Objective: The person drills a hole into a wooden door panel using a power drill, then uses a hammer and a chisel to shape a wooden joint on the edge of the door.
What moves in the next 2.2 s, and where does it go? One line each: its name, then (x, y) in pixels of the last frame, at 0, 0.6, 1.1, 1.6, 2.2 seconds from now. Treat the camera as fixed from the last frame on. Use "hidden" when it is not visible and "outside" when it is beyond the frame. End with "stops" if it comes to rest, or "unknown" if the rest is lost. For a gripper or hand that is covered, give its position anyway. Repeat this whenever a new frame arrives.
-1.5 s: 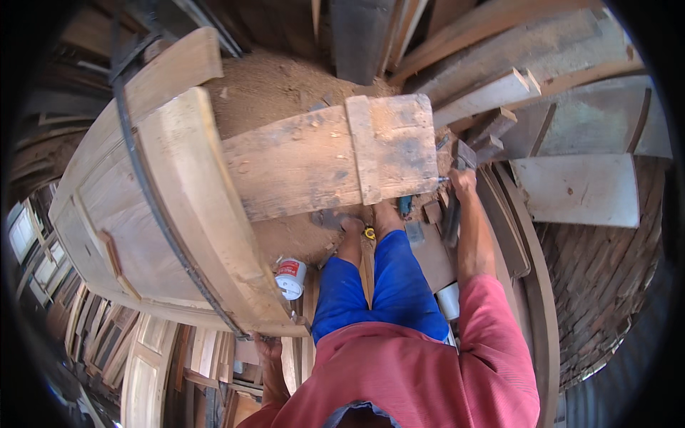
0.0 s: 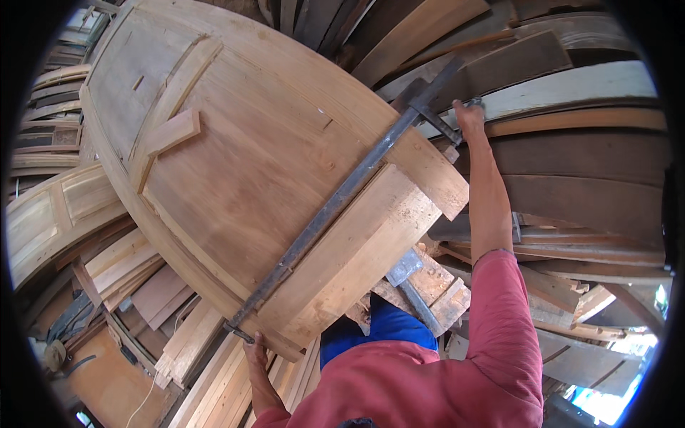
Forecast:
long steel bar clamp: (342, 195) (346, 201) (347, 200) (342, 206) (333, 214)

